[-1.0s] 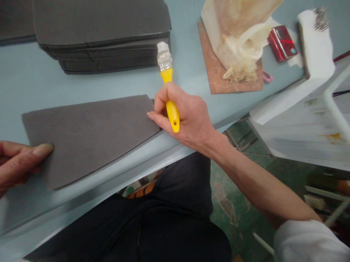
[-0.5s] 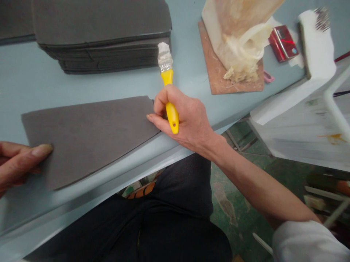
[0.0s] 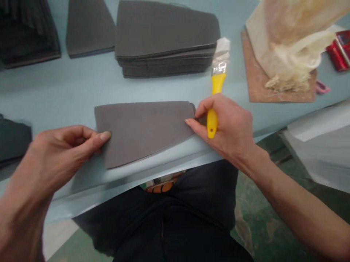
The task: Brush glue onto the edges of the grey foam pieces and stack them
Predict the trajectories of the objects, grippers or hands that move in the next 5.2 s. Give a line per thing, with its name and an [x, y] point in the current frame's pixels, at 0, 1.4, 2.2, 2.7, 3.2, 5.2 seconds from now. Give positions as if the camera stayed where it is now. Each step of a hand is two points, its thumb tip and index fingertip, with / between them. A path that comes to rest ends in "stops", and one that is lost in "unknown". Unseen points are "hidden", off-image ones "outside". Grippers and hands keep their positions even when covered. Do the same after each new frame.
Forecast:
yellow-handled glue brush: [217, 86] [201, 103] [230, 107] [215, 116] [209, 121] hidden
grey foam piece: [143, 131] [146, 131] [149, 127] [153, 132] [150, 133] [155, 131]
dark blue-grey fabric piece: [11, 138] [11, 138] [11, 138] [11, 138] [11, 138] outside
left hand: [108, 136]/[96, 147] [162, 133]/[158, 108] [143, 146]/[115, 102] [134, 161]/[93, 139] [122, 166]/[94, 139] outside
right hand: [189, 119]/[197, 118] [187, 118]/[188, 127] [205, 121]/[208, 125] [180, 137]/[196, 132] [178, 139]/[193, 136] unknown

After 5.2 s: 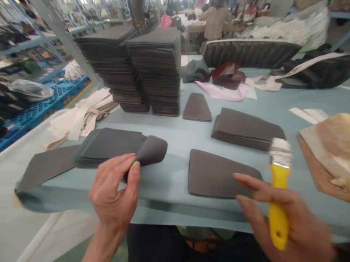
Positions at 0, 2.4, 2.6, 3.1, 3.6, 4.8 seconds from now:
yellow-handled glue brush: hidden hidden [332, 156] [316, 170] [302, 172] [291, 172]
dark blue-grey fabric piece: [123, 147] [219, 144] [230, 162] [231, 171] [229, 173] [225, 173]
left hand: [134, 164]/[138, 159] [194, 168]/[188, 164] [198, 167]/[189, 159] [207, 163]/[190, 171] [208, 167]/[193, 173] [202, 166]/[190, 172]

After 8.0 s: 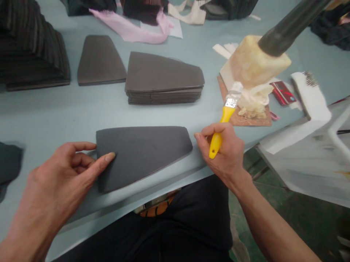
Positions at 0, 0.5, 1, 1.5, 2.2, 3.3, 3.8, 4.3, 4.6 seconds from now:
yellow-handled glue brush: [226, 118] [183, 129] [183, 130] [198, 124] [219, 126] [216, 131] [217, 134] [300, 54] [284, 13]
dark blue-grey fabric piece: hidden [142, 153] [138, 153] [142, 152] [142, 154] [141, 153] [164, 124] stops
right hand: [195, 134]/[202, 136] [161, 161]/[170, 161] [159, 162]/[167, 160] [167, 155]/[177, 153] [186, 148]/[196, 146] [188, 148]/[196, 144] [191, 145]/[197, 145] [281, 70]/[251, 62] outside/[243, 25]

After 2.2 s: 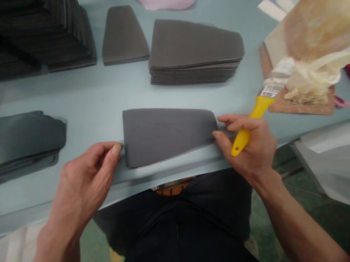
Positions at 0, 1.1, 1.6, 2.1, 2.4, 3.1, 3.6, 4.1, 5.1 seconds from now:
yellow-handled glue brush: [260, 107] [252, 114] [253, 118] hidden hidden outside [222, 4] [225, 11] outside
dark blue-grey fabric piece: [166, 134] [165, 134] [194, 101] stops
left hand: [122, 151]/[121, 152] [132, 170]/[130, 157] unknown

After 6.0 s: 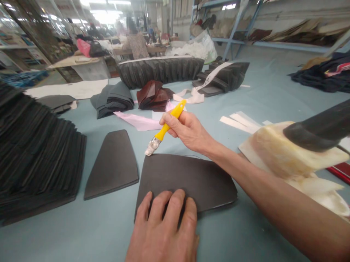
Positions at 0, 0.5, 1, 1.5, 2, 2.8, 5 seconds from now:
yellow-handled glue brush: [165, 129] [163, 130] [181, 130] [203, 133] [232, 138] [340, 143] [326, 175]
left hand: [188, 226]/[192, 199] [192, 233]/[192, 201] [190, 233]/[192, 201] [189, 234]/[192, 203] [198, 241]/[192, 202] [195, 230]/[194, 203] unknown
right hand: [161, 112]/[160, 128] [157, 119]/[157, 131] [170, 123]/[175, 137] [193, 127]/[195, 140] [226, 133]/[217, 142] [324, 134]/[283, 148] [297, 167]/[297, 185]

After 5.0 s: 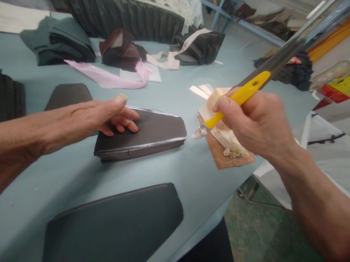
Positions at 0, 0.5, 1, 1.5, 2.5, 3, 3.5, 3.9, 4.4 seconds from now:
yellow-handled glue brush: [229, 106] [157, 118] [139, 121] [209, 110] [259, 152] [277, 158] [312, 161] hidden hidden
grey foam piece: [143, 131] [143, 131] [143, 131] [143, 131] [148, 125] [147, 124] [129, 127] outside hidden
right hand: [215, 101]/[216, 119] [140, 108]/[141, 128] [112, 119]/[131, 134] [195, 106]/[195, 123] [271, 139]/[240, 147] [279, 148]/[264, 153] [244, 175]/[257, 177] unknown

